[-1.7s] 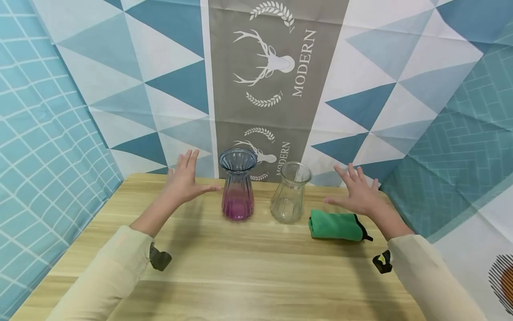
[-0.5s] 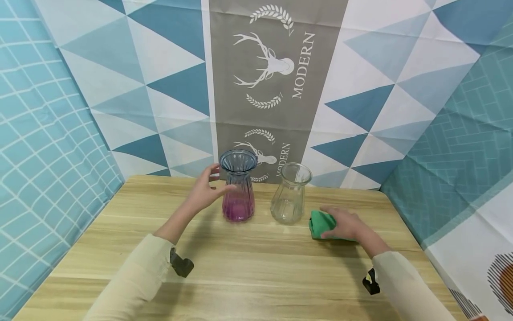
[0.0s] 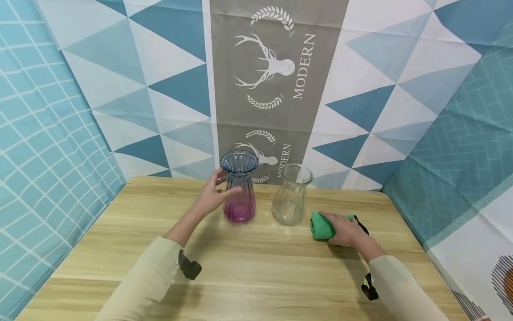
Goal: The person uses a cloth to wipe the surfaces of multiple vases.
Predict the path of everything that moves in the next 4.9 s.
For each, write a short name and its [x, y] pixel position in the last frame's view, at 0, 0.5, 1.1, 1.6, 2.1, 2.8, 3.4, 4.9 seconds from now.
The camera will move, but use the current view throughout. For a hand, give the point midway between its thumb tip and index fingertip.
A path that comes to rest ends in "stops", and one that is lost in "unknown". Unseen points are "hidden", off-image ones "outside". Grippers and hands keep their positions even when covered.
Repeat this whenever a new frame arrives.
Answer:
green cloth with black trim: [330, 226] [332, 225] [332, 222] [332, 216] [331, 218] [320, 216] [307, 214] [268, 189]
right hand: [321, 228] [319, 225] [320, 222] [325, 214] [326, 208] [314, 205] [302, 202] [266, 179]

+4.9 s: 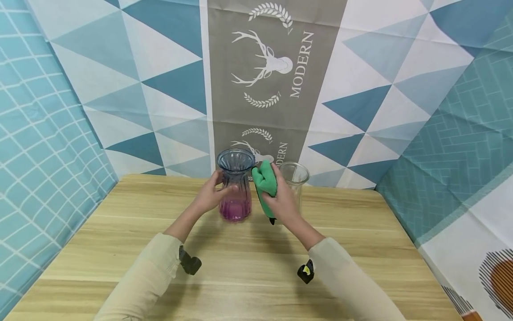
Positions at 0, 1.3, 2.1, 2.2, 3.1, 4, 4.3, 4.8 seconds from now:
green cloth with black trim: [265, 188] [246, 187] [251, 208] [253, 210] [250, 201] [256, 212] [258, 209] [254, 211]
right hand: [263, 177] [244, 186] [249, 202] [249, 202] [242, 183] [246, 195] [247, 190] [243, 193]

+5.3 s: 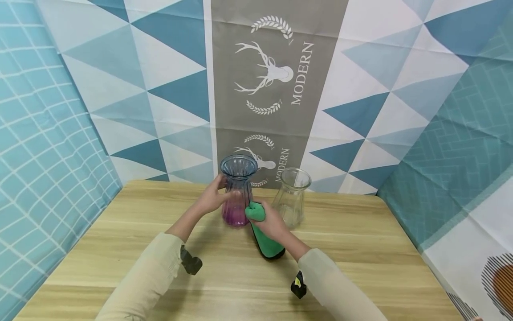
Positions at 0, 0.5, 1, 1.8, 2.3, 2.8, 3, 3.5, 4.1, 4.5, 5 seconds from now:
green cloth with black trim: [263, 228] [264, 205] [259, 206] [265, 225] [266, 217] [259, 208] [259, 212] [264, 227] [266, 223] [268, 207] [265, 206]
left hand: [229, 184] [229, 183] [229, 183] [230, 184] [230, 183] [229, 183] [229, 184] [233, 184] [234, 182] [234, 188] [237, 190]
right hand: [247, 211] [254, 187] [248, 189] [249, 207] [252, 198] [247, 189] [247, 194] [249, 210] [252, 205] [256, 189] [253, 188]

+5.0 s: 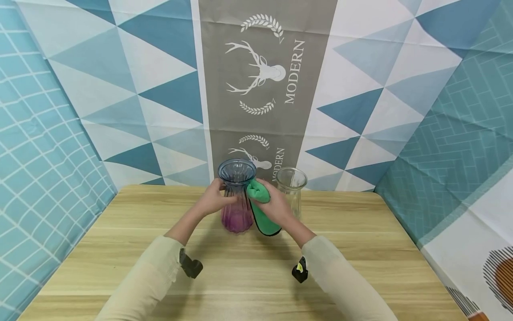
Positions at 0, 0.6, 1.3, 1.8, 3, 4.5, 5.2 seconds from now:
green cloth with black trim: [261, 207] [264, 223] [263, 209] [258, 211] [258, 214] [262, 224] [258, 209]
right hand: [249, 190] [249, 206] [252, 194] [246, 195] [247, 198] [247, 207] [246, 193]

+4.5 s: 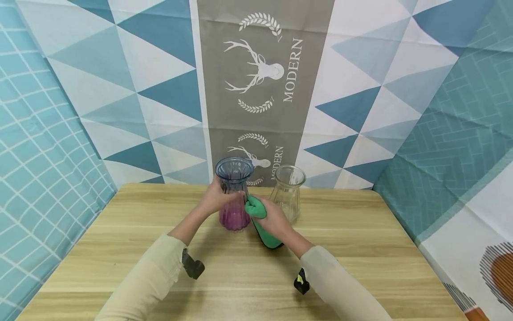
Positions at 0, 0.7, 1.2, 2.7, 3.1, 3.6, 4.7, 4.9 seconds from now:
green cloth with black trim: [261, 221] [257, 207] [257, 214] [258, 211] [259, 220] [262, 227] [258, 211] [258, 216]
right hand: [246, 205] [244, 190] [244, 199] [244, 194] [244, 202] [244, 209] [245, 196] [245, 200]

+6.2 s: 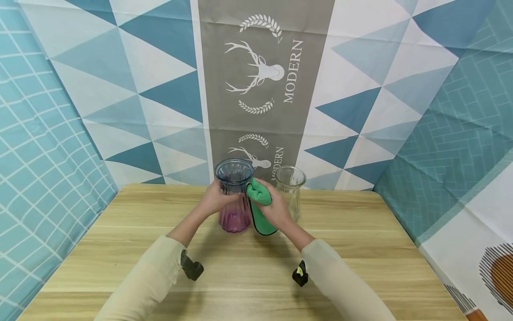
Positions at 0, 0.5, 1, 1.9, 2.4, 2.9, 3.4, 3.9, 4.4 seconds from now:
green cloth with black trim: [261, 206] [258, 209] [259, 219] [264, 228] [260, 208] [260, 211] [262, 222] [263, 217] [259, 207]
right hand: [249, 190] [245, 194] [246, 202] [248, 210] [247, 192] [245, 194] [247, 205] [249, 200] [247, 191]

